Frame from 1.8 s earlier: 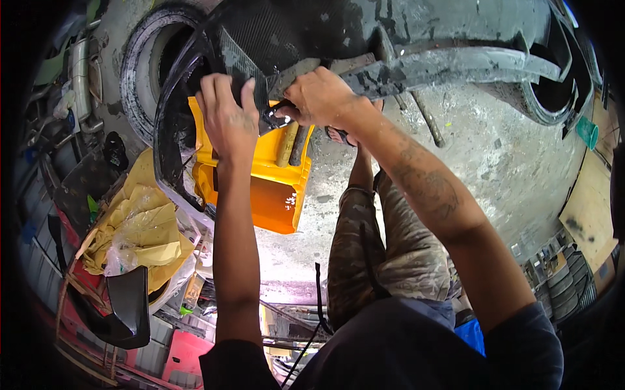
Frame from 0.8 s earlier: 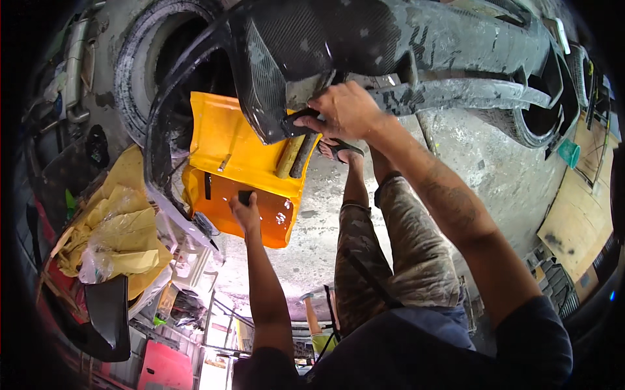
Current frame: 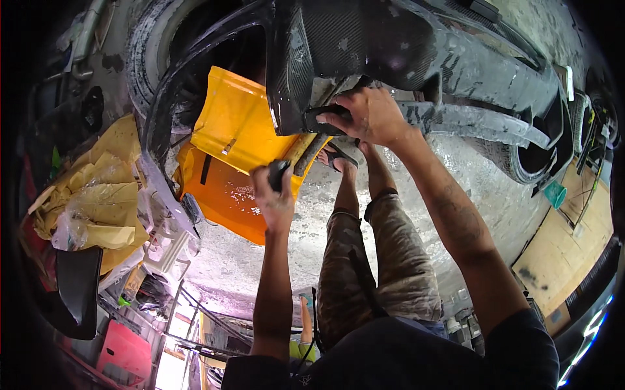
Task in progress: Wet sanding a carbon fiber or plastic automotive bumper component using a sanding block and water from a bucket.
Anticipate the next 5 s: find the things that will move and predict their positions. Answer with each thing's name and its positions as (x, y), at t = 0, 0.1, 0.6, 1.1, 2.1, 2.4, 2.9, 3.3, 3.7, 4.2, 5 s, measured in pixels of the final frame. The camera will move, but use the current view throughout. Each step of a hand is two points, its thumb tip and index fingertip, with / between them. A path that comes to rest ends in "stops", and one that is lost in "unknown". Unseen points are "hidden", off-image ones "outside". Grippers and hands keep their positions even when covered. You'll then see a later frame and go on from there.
black sandpaper sheet: (278, 174) (265, 184) (270, 166) (278, 143) (292, 107) (288, 101) (298, 91) (303, 79) (296, 124) (293, 111) (316, 84)
left hand: (288, 167)/(273, 165) (277, 176)/(262, 178) (256, 185)/(247, 182) (292, 134)/(270, 129) (303, 101)/(285, 92) (306, 99)/(286, 91) (307, 91)/(292, 83) (309, 93)/(295, 80) (306, 116)/(293, 110) (307, 106)/(292, 103) (317, 95)/(309, 81)
right hand: (324, 118)/(336, 107) (325, 122)/(325, 106) (301, 198)/(290, 165) (348, 100)/(376, 106) (340, 100)/(372, 104) (340, 94)/(371, 102) (348, 92)/(376, 108) (347, 90)/(375, 108) (353, 88)/(384, 105) (354, 88)/(383, 106) (349, 88)/(377, 106)

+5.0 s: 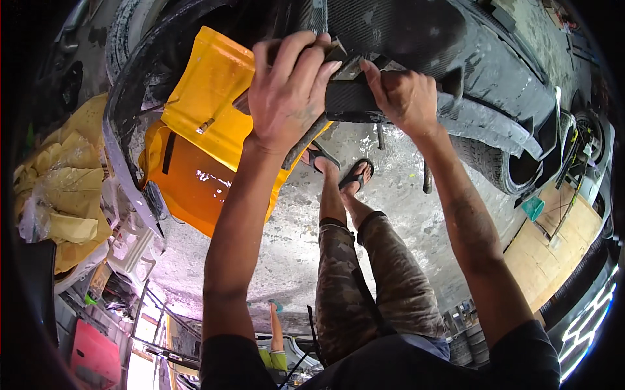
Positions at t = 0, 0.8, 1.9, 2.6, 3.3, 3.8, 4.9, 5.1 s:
black sandpaper sheet: (330, 53) (279, 103) (207, 182) (299, 67) (304, 81) (208, 183) (241, 153) (239, 166)
left hand: (329, 66)/(323, 48) (293, 101)/(277, 83) (216, 171)/(205, 172) (314, 69)/(292, 56) (321, 75)/(300, 67) (219, 169)/(206, 171) (256, 143)/(233, 141) (250, 154)/(233, 155)
right hand: (362, 68)/(387, 94) (371, 67)/(395, 96) (380, 66)/(406, 95) (362, 66)/(386, 91) (372, 62)/(396, 88) (375, 72)/(399, 95) (315, 134)/(303, 88) (303, 76)/(280, 37)

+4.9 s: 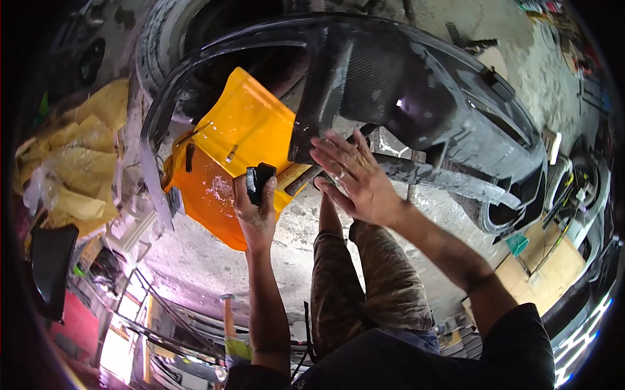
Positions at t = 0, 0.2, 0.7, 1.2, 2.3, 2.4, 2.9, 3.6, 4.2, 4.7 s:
black sandpaper sheet: (260, 182) (257, 191) (231, 190) (286, 188) (250, 194) (253, 195) (271, 198) (290, 203) (292, 173) (291, 157)
left hand: (272, 177)/(254, 170) (267, 184)/(252, 181) (236, 182)/(225, 185) (299, 188)/(274, 173) (248, 195)/(250, 188) (257, 195)/(256, 185) (282, 198)/(269, 188) (298, 198)/(286, 191) (297, 169)/(283, 171) (299, 148)/(283, 151)
right hand: (320, 184)/(316, 147) (317, 133)/(303, 95) (327, 186)/(310, 165) (338, 170)/(313, 155) (341, 153)/(315, 133) (341, 154)/(317, 136) (336, 147)/(310, 139) (305, 145)/(316, 117) (276, 111)/(316, 102) (278, 107)/(317, 101)

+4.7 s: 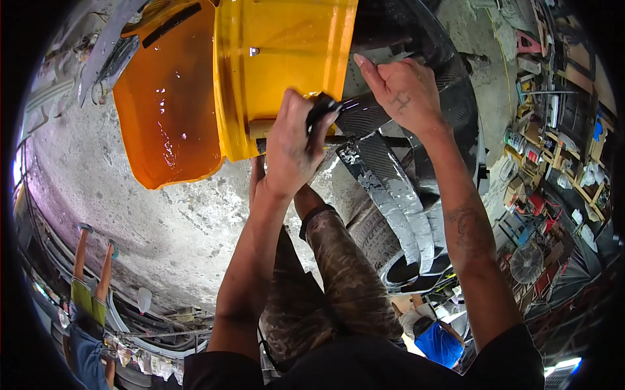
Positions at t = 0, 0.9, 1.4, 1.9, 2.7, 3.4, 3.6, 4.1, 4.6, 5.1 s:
black sandpaper sheet: (321, 110) (317, 116) (292, 69) (318, 110) (277, 99) (319, 110) (320, 114) (335, 89) (335, 101) (322, 107)
left hand: (335, 109)/(324, 97) (334, 112)/(320, 102) (317, 70)/(296, 61) (338, 108)/(324, 97) (297, 91)/(283, 86) (335, 101)/(324, 94) (334, 110)/(320, 100) (339, 101)/(326, 89) (342, 102)/(330, 90) (340, 106)/(326, 94)
right hand: (362, 56)/(386, 85) (364, 60)/(391, 90) (364, 60)/(391, 89) (363, 63)/(389, 92) (380, 71)/(363, 43) (369, 65)/(386, 83) (371, 72)/(380, 77) (373, 67)/(378, 70) (381, 71)/(380, 70) (376, 66)/(385, 79)

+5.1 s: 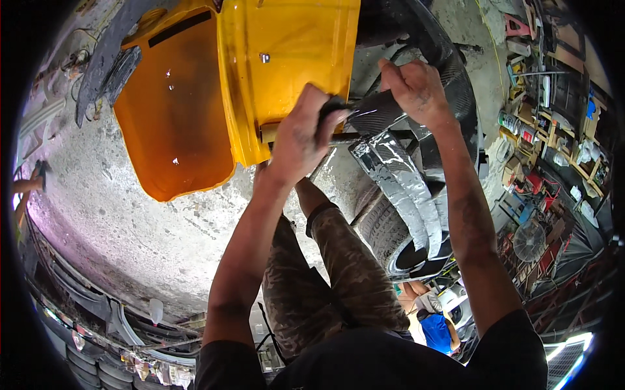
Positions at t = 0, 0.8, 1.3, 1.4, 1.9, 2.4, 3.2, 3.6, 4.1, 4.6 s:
black sandpaper sheet: (333, 110) (199, 110) (357, 94) (345, 96) (349, 77) (330, 117) (321, 83) (331, 117) (171, 107) (179, 130)
wooden sanding block: hidden hidden hidden hidden hidden hidden hidden hidden (177, 157) (175, 171)
left hand: (350, 107)/(336, 98) (208, 102)/(200, 93) (361, 99)/(343, 87) (357, 103)/(340, 92) (357, 79)/(336, 70) (348, 112)/(330, 103) (338, 87)/(317, 81) (350, 111)/(331, 99) (185, 99)/(168, 95) (191, 125)/(183, 124)
right hand: (379, 67)/(387, 78) (386, 71)/(396, 79) (379, 69)/(385, 71) (378, 70)/(382, 71) (378, 69)/(386, 72) (384, 74)/(385, 73) (384, 70)/(391, 71) (381, 73)/(385, 72) (390, 71)/(394, 74) (200, 138)/(204, 109)

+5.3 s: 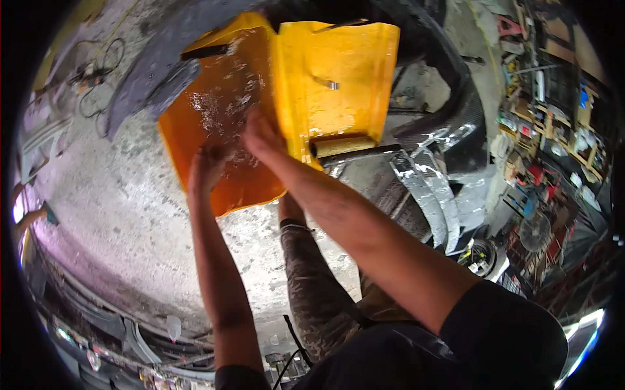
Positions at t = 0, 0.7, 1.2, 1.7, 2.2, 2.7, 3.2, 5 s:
black sandpaper sheet: (241, 166) (289, 157) (361, 148) (376, 143) (353, 165) (355, 163) (325, 172) hidden
wooden sanding block: (235, 192) (275, 166) (341, 168) (357, 178) (359, 191) (355, 199) (338, 168) hidden
left hand: (209, 174)/(206, 168) (281, 154)/(273, 145) (346, 154)/(335, 139) (350, 164)/(343, 137) (348, 168)/(346, 150) (337, 166)/(351, 156) (343, 177)/(333, 170) (192, 145)/(183, 135)
right hand: (227, 136)/(227, 135) (299, 133)/(305, 131) (376, 127)/(375, 129) (394, 147)/(389, 137) (375, 157)/(375, 145) (379, 152)/(373, 139) (391, 137)/(392, 129) (364, 72)/(365, 91)

